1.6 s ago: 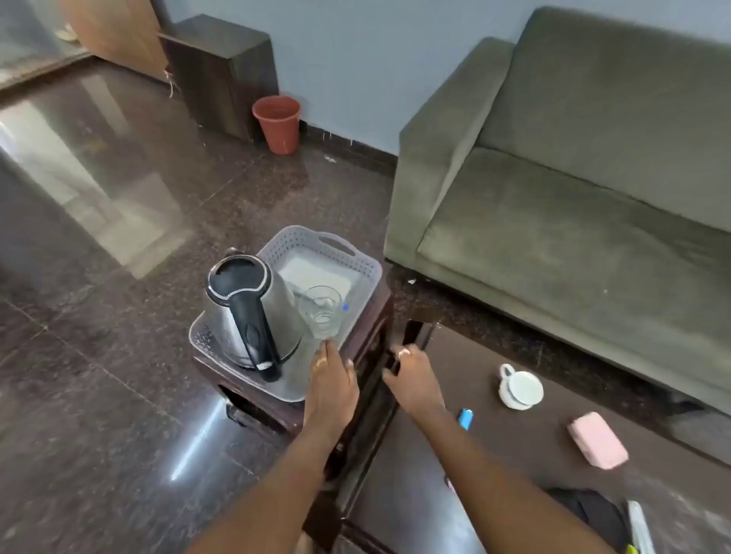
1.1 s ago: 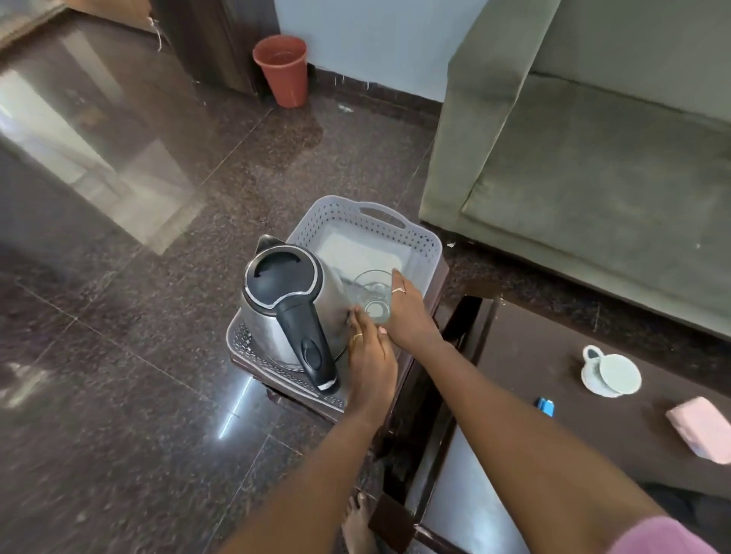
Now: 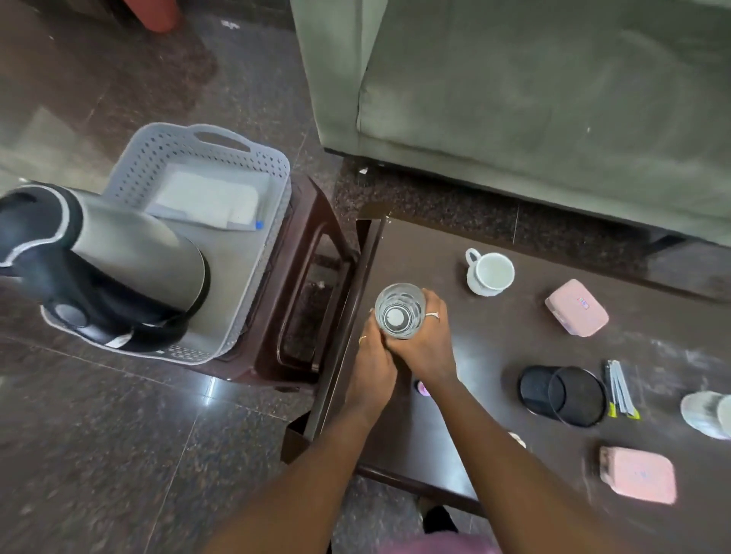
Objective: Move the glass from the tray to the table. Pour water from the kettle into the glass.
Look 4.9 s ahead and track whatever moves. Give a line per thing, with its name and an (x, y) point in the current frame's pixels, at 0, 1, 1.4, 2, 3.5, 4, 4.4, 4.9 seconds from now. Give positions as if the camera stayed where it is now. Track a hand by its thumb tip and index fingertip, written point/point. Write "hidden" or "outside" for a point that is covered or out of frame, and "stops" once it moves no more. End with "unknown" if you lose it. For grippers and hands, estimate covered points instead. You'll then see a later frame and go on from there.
clear drinking glass: (400, 311) (426, 306) (426, 306) (426, 306) (416, 304) stops
steel electric kettle with black handle: (103, 265) (103, 265) (103, 265) (106, 265) (524, 381) (504, 377) stops
left hand: (386, 337)/(378, 306) (338, 328)/(337, 297) unknown
right hand: (380, 330)/(416, 293) (353, 316)/(378, 285) (63, 337)/(114, 297) (95, 294)/(108, 300) (526, 359)/(560, 372) (477, 333)/(516, 348) (469, 323)/(509, 337) (470, 328)/(509, 339)

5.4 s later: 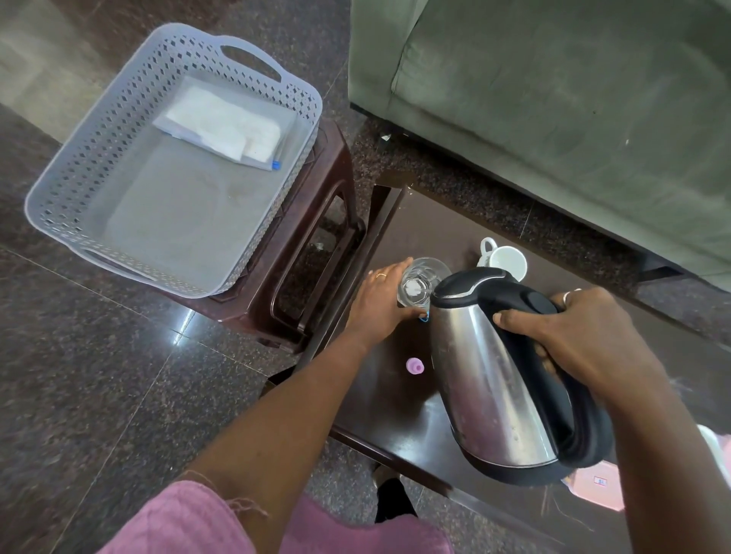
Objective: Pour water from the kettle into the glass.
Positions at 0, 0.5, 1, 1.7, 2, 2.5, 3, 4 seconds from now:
right hand: (495, 318)/(528, 337) (498, 323)/(538, 344) (498, 326)/(532, 345) (496, 326)/(534, 345) (502, 327)/(542, 345) (503, 329)/(548, 346) (502, 329)/(547, 345) (497, 324)/(538, 338)

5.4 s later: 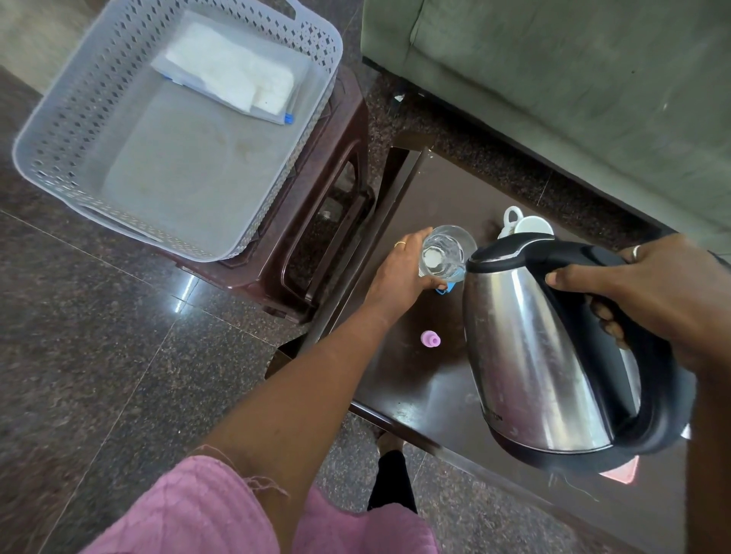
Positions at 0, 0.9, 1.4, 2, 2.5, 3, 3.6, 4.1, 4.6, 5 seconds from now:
right hand: (548, 291)/(598, 309) (544, 288)/(597, 306) (542, 289)/(593, 300) (541, 290)/(588, 299) (538, 290)/(590, 302) (539, 289)/(589, 299) (538, 289)/(588, 299) (534, 288)/(584, 298) (532, 285)/(585, 296) (532, 284)/(581, 292)

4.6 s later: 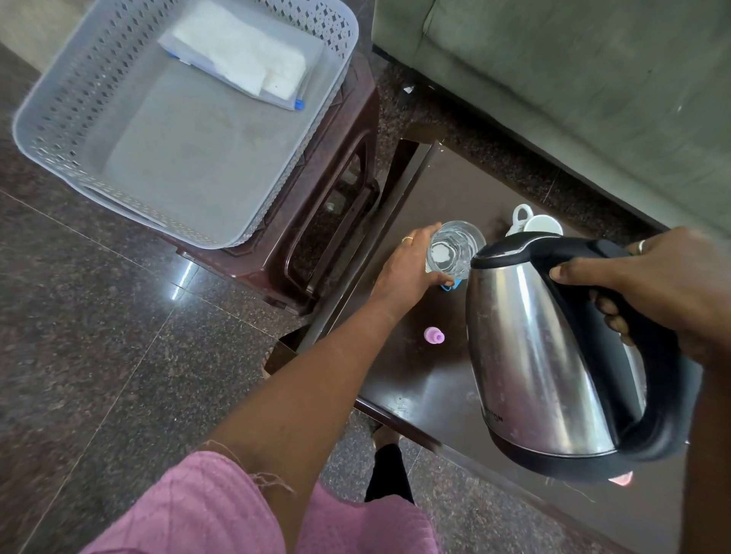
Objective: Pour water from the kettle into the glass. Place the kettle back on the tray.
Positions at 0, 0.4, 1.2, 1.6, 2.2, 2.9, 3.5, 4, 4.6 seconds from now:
clear drinking glass: (455, 249) (454, 248) (454, 252) (429, 254) (429, 254) (429, 254) (429, 254) (429, 254) (469, 255)
steel electric kettle with black handle: (568, 354) (566, 352) (555, 346) hidden hidden (134, 53) (127, 66) (116, 74) (116, 74)
right hand: (549, 285)/(601, 298) (549, 283)/(597, 294) (571, 303)/(618, 333) unknown

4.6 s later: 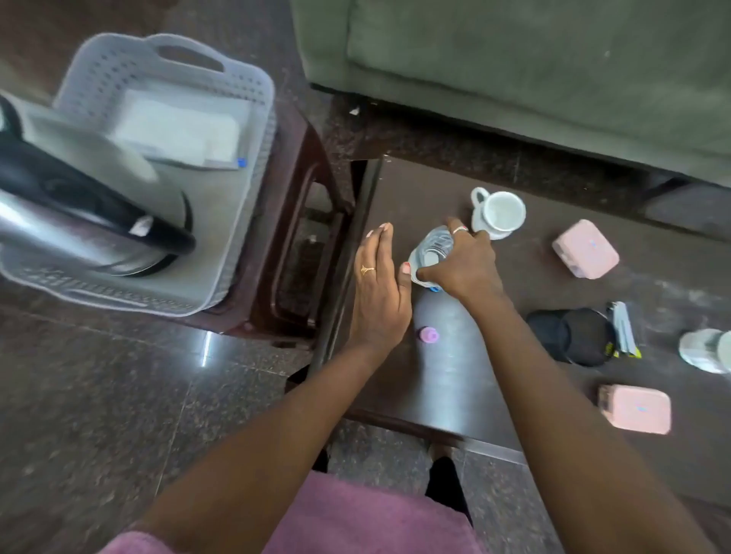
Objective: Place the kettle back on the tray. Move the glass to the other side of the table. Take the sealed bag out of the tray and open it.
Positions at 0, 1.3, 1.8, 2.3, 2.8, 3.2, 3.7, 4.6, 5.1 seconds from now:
clear drinking glass: (432, 252) (642, 249) (598, 240) (584, 240) (583, 241) (600, 240) (611, 246) stops
clear zip bag with blue seal and white contents: (180, 130) (180, 130) (180, 130) (180, 130) (180, 130) (180, 130) (180, 130) (160, 113) (235, 83)
small pink lidded box: (586, 249) (556, 276) (539, 270) (543, 271) (545, 270) stops
left hand: (402, 261)/(384, 225) (553, 287)/(564, 250) (537, 288)/(528, 253) (538, 292)/(524, 256) (540, 295)/(524, 257) (545, 298)/(525, 243) (362, 156)/(372, 145) (193, 158)/(166, 150) (176, 94)/(243, 90)
right hand: (416, 269)/(446, 218) (645, 266)/(666, 217) (602, 255)/(625, 208) (590, 256)/(614, 206) (596, 261)/(613, 209) (607, 229)/(642, 206) (394, 142)/(395, 128) (209, 132)/(208, 129) (340, 118)/(313, 92)

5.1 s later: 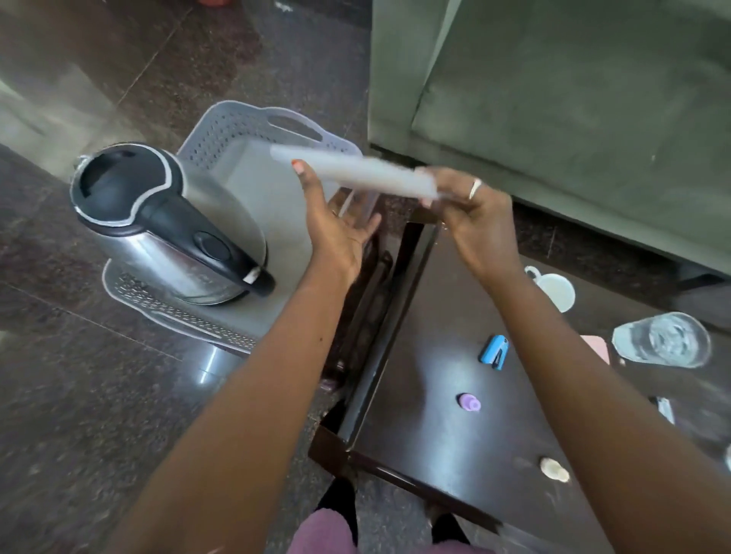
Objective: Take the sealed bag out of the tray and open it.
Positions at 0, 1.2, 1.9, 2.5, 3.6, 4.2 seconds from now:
clear zip bag with blue seal and white contents: (356, 171) (546, 354) (528, 355) (521, 359) (528, 338) (553, 326)
left hand: (298, 169)/(350, 169) (468, 312)/(424, 284) (455, 307)/(473, 304) (450, 314)/(459, 310) (460, 328)/(485, 325) (475, 307)/(508, 278)
right hand: (432, 205)/(415, 183) (576, 340)/(564, 333) (542, 332)/(534, 317) (485, 321)/(481, 313) (589, 305)/(566, 283) (535, 346)/(527, 340)

